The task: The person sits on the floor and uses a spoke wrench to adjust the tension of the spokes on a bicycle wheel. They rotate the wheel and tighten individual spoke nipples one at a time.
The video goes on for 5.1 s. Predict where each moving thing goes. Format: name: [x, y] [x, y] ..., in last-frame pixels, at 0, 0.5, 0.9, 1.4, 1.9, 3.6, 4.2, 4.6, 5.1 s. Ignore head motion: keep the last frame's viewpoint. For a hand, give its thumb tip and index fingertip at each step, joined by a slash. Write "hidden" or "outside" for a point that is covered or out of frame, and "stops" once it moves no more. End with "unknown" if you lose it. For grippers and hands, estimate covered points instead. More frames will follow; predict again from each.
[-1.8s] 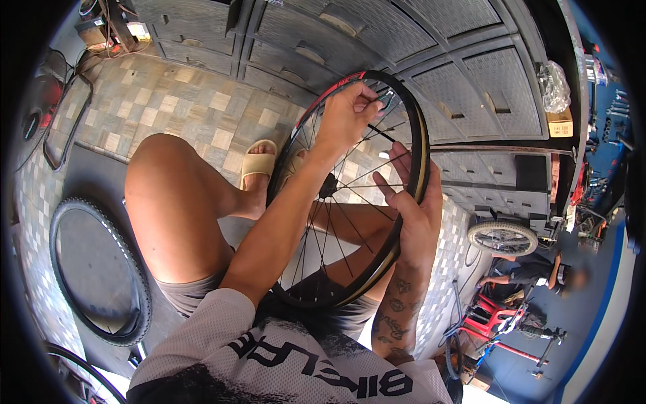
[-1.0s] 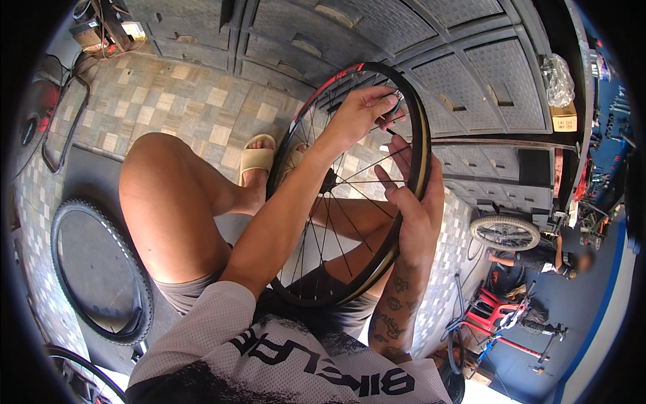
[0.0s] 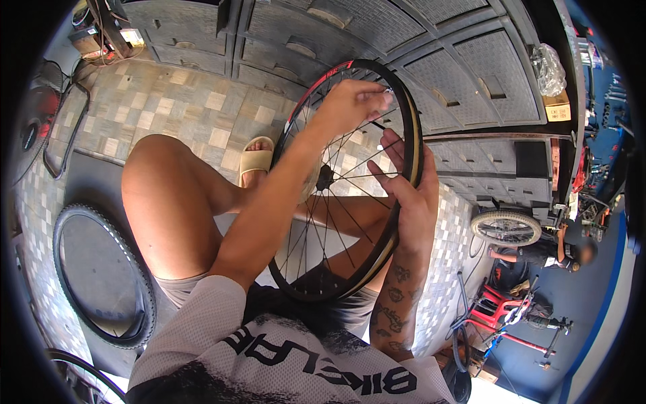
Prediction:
small teal spoke wrench: [385, 94] [379, 100] [367, 86] [362, 85] [368, 88] [366, 89] [370, 83] [367, 82] [372, 84]
left hand: [388, 99]/[389, 101] [385, 95]/[387, 101] [373, 94]/[361, 84] [372, 101]/[355, 92] [381, 100]/[370, 92] [369, 83]/[368, 93] [375, 85]/[369, 88] stops
right hand: [390, 181]/[405, 134] [404, 167]/[404, 135] [366, 100]/[357, 89] [361, 93]/[354, 83] [363, 96]/[355, 87] [398, 194]/[400, 169] [401, 194]/[401, 171] [402, 188]/[399, 172] [405, 187]/[399, 166]

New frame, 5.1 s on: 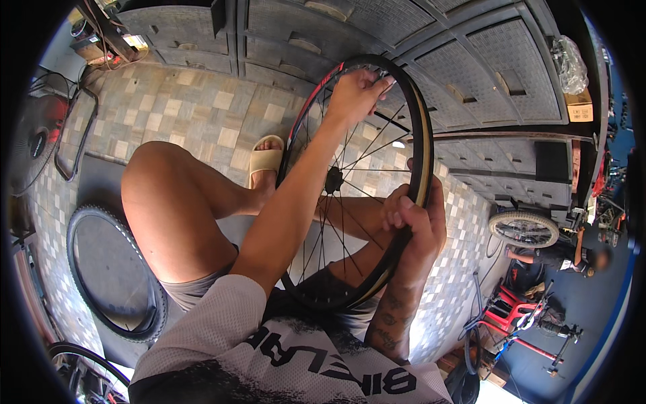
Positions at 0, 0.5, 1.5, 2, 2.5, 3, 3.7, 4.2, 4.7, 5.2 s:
black spoked bicycle wheel without tire: [336, 180] [338, 182] [330, 184] [330, 181] [332, 183] [329, 189] [325, 188] [327, 185] stops
small teal spoke wrench: [382, 80] [370, 76] [395, 115] [395, 115] [394, 112] [394, 107] [395, 109] stops
left hand: [384, 83]/[379, 86] [369, 79]/[361, 70] [395, 106]/[399, 106] [400, 103]/[400, 100] [401, 117]/[397, 112] [405, 115]/[395, 112] [407, 113]/[400, 112] [401, 117]/[396, 123] [408, 119]/[403, 115] [406, 121]/[398, 118]
right hand: [410, 199]/[406, 174] [408, 203]/[408, 162] [407, 198]/[403, 181] [409, 203]/[406, 187] [413, 202]/[407, 189] [409, 198]/[403, 189] [409, 198]/[402, 191] [414, 198]/[409, 191] [410, 196]/[411, 165] [410, 186]/[407, 178]

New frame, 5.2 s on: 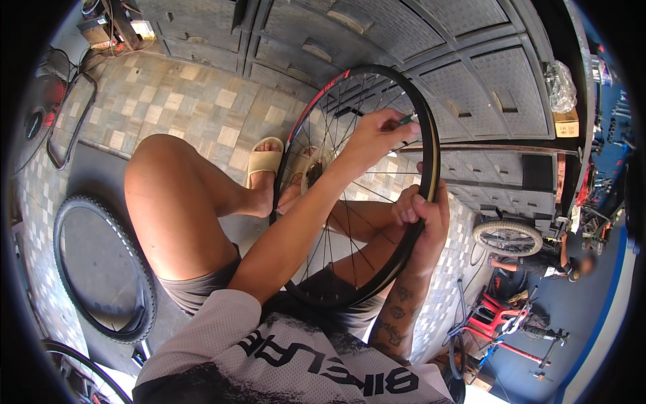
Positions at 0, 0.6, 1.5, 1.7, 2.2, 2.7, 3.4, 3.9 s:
small teal spoke wrench: [404, 121] [402, 121] [402, 122] [406, 124] [348, 78] [395, 111] stops
left hand: [411, 131]/[404, 128] [410, 125]/[406, 120] [415, 125]/[405, 121] [403, 130]/[402, 126] [350, 80]/[350, 73] [392, 114]/[382, 111] [392, 118]/[397, 104] [400, 115]/[400, 104]
right hand: [416, 190]/[412, 183] [418, 202]/[415, 192] [422, 201]/[420, 182] [369, 259]/[405, 231] [405, 201]/[425, 165] [424, 196]/[436, 163] [428, 192]/[435, 165] [430, 191]/[433, 168]

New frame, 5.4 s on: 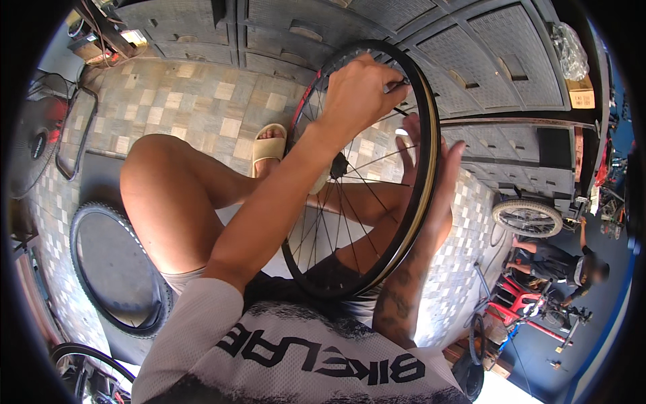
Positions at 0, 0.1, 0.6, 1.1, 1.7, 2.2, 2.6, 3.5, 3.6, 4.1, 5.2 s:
small teal spoke wrench: [395, 85] [395, 82] [384, 82] [389, 85] [376, 79] [385, 78] stops
left hand: [402, 88]/[397, 76] [408, 91]/[404, 77] [390, 85]/[384, 70] [393, 96]/[381, 85] [385, 85]/[376, 71] [387, 75]/[384, 75] [383, 70]/[380, 72] [392, 75]/[384, 76] [389, 73]/[388, 76] [382, 78]/[372, 69] [386, 77]/[378, 75]
right hand: [427, 138]/[419, 126] [416, 125]/[408, 114] [388, 106]/[379, 97] [383, 96]/[372, 92] [395, 116]/[387, 104] [395, 184]/[418, 143] [398, 184]/[420, 144] [399, 190]/[423, 144] stops

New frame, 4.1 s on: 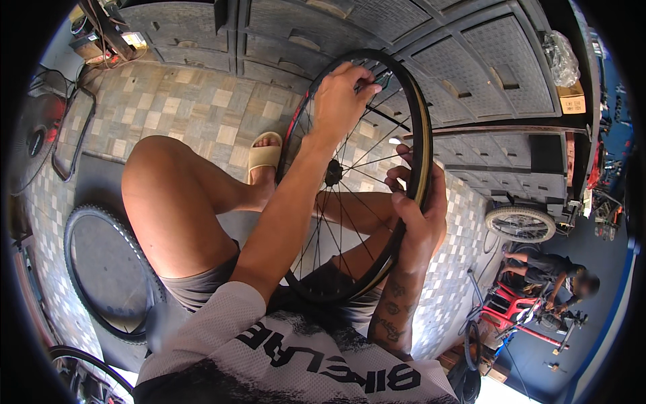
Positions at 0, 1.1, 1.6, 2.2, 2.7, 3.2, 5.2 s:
small teal spoke wrench: [378, 81] [380, 83] [384, 80] [384, 81] [390, 86] [391, 88] [385, 123]
left hand: [377, 88]/[368, 79] [381, 87]/[374, 85] [379, 84]/[379, 79] [382, 85]/[387, 74] [385, 89]/[387, 87] [387, 92]/[386, 92] [381, 133]/[371, 130]
right hand: [394, 196]/[418, 151] [397, 197]/[418, 153] [396, 199]/[419, 152] [396, 202]/[418, 156] [403, 200]/[423, 158] [406, 200]/[424, 158] [402, 207]/[421, 162]

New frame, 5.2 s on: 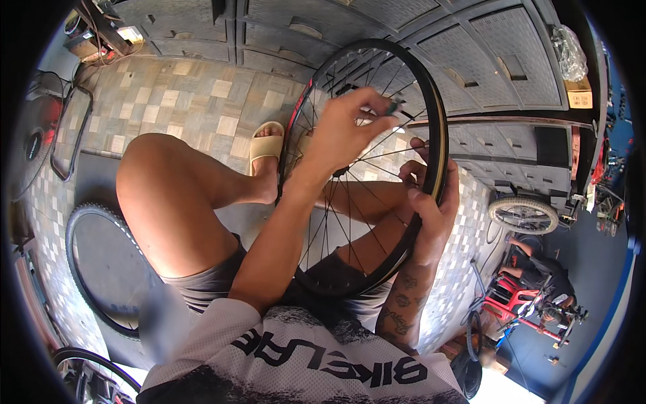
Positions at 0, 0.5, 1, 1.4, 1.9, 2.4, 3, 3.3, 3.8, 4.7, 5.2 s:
small teal spoke wrench: [393, 107] [415, 110] [413, 113] [419, 108] [424, 109] [415, 116] [412, 115] [404, 95] [386, 67] stops
left hand: [389, 117]/[379, 114] [410, 115]/[414, 107] [409, 119]/[412, 107] [422, 115]/[424, 111] [421, 117]/[421, 102] [421, 117]/[411, 105] [412, 117]/[406, 115] [415, 106]/[414, 100] [384, 66]/[386, 68] [393, 63]/[389, 73] [389, 69]/[381, 67]
right hand: [412, 193]/[431, 147] [415, 185]/[433, 142] [416, 185]/[433, 140] [416, 184]/[433, 141] [419, 187]/[434, 144] [418, 186]/[433, 144] [393, 212]/[428, 168] [360, 260]/[392, 210] [402, 200]/[408, 146] stops

